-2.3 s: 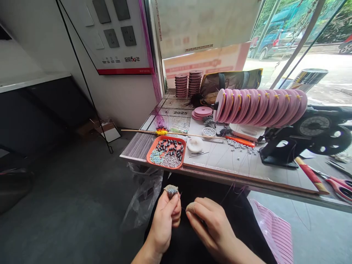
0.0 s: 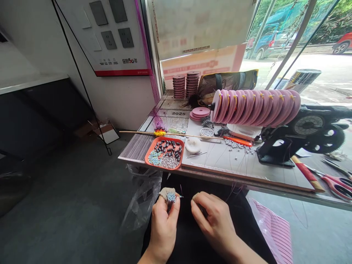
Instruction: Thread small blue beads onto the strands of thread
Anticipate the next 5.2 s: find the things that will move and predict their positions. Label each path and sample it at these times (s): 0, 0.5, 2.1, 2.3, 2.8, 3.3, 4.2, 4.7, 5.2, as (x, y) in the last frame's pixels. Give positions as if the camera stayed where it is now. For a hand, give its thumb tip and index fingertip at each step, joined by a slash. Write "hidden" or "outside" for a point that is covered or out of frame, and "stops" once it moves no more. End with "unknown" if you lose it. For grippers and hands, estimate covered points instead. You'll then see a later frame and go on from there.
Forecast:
blue beaded cluster with thread strands: (171, 197) (170, 196) (171, 193) (171, 193) (173, 198) (168, 196) (165, 191) (160, 206) (139, 177)
right hand: (193, 200)/(197, 215) (190, 206)/(188, 183) (188, 210)/(192, 225) (188, 210)/(192, 225) (193, 199)/(195, 213) (193, 206)/(196, 180) (192, 203)/(192, 212) (226, 192)/(216, 196) (242, 162)/(230, 165)

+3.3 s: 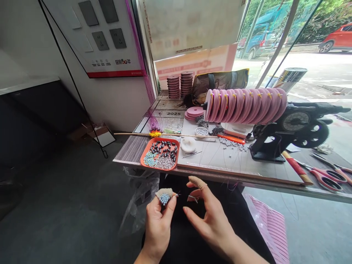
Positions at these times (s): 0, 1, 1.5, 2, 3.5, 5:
blue beaded cluster with thread strands: (164, 198) (161, 192) (157, 208) (134, 180) (150, 188) (170, 203)
left hand: (175, 196)/(176, 195) (180, 201)/(176, 198) (169, 212)/(162, 217) (157, 192)/(151, 181) (155, 176)/(157, 175) (188, 207)/(185, 205)
right hand: (189, 206)/(191, 180) (187, 203)/(188, 213) (220, 191)/(211, 195) (234, 161)/(224, 163) (169, 213)/(174, 215) (194, 194)/(196, 204)

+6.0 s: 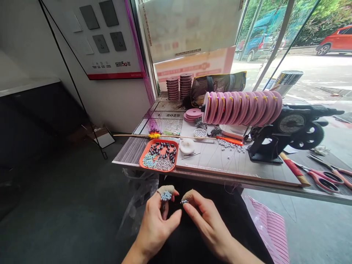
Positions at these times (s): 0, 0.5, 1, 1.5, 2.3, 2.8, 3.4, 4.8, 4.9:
blue beaded cluster with thread strands: (166, 196) (161, 192) (166, 192) (167, 194) (169, 195) (175, 198) (163, 192) (165, 194) (166, 194)
left hand: (181, 207)/(180, 199) (177, 194)/(173, 200) (176, 193)/(170, 206) (178, 197)/(174, 202) (177, 195)/(171, 208) (181, 203)/(180, 205) (174, 193)/(175, 195) (174, 193)/(170, 200) (174, 194)/(171, 201)
right hand: (183, 204)/(184, 212) (181, 210)/(181, 210) (187, 206)/(184, 212) (185, 208)/(183, 218) (186, 207)/(184, 217) (188, 198)/(187, 208) (183, 204)/(182, 202) (183, 207)/(184, 219) (185, 205)/(186, 216)

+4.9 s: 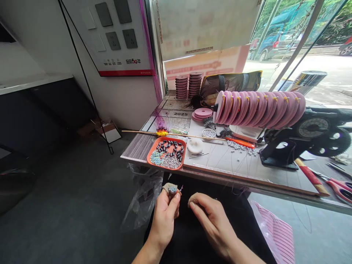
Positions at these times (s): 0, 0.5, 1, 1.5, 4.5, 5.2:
blue beaded cluster with thread strands: (173, 191) (172, 191) (172, 191) (172, 196) (153, 200) (165, 190)
left hand: (182, 191)/(178, 198) (180, 193)/(177, 199) (180, 193)/(178, 198) (180, 194)/(180, 198) (162, 217)/(157, 210) (176, 196)/(175, 194)
right hand: (192, 203)/(192, 214) (194, 200)/(195, 211) (190, 209)/(191, 220) (196, 198)/(197, 211) (190, 214)/(195, 220) (209, 145)/(208, 151)

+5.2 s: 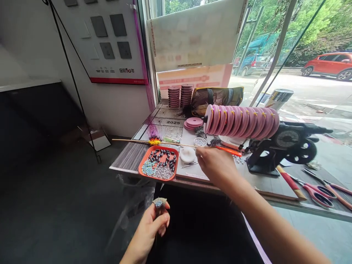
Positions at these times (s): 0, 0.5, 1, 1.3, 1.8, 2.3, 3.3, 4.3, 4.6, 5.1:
blue beaded cluster with thread strands: (159, 205) (158, 207) (157, 211) (161, 203) (162, 201) (168, 205) (170, 206) (169, 212) (166, 209) (163, 202)
left hand: (170, 211)/(169, 208) (171, 213)/(169, 211) (165, 222)/(167, 214) (168, 223)/(171, 207) (169, 209)/(172, 201) (175, 207)/(173, 213) (178, 210)/(174, 214) (184, 213)/(180, 219) (176, 208)/(178, 212) (165, 199)/(163, 205)
right hand: (202, 156)/(202, 161) (180, 194)/(181, 202) (202, 157)/(199, 161) (193, 156)/(192, 161) (194, 154)/(193, 156) (189, 215)/(193, 224) (192, 216)/(194, 226) (190, 217)/(187, 215) (186, 217)/(185, 222) (189, 219)/(188, 228)

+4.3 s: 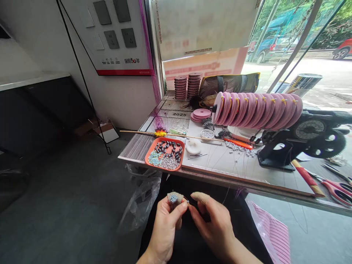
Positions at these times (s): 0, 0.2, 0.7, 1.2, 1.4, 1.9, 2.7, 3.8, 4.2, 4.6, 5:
blue beaded cluster with thread strands: (173, 199) (170, 196) (167, 190) (166, 193) (166, 193) (172, 198) (169, 199) (157, 150) (154, 147) (154, 189) (153, 190)
left hand: (187, 200)/(183, 205) (180, 195)/(182, 199) (169, 186)/(167, 192) (176, 191)/(170, 202) (176, 191)/(171, 201) (179, 203)/(177, 202) (176, 198)/(177, 201) (158, 156)/(156, 157) (163, 154)/(163, 156) (176, 192)/(167, 185) (175, 192)/(167, 185)
right hand: (193, 204)/(190, 203) (189, 204)/(188, 209) (193, 206)/(192, 214) (191, 213)/(194, 223) (190, 214)/(193, 225) (190, 203)/(193, 213) (189, 203)/(194, 215) (186, 210)/(183, 216) (192, 205)/(188, 209) (192, 213)/(189, 221) (191, 212)/(189, 221)

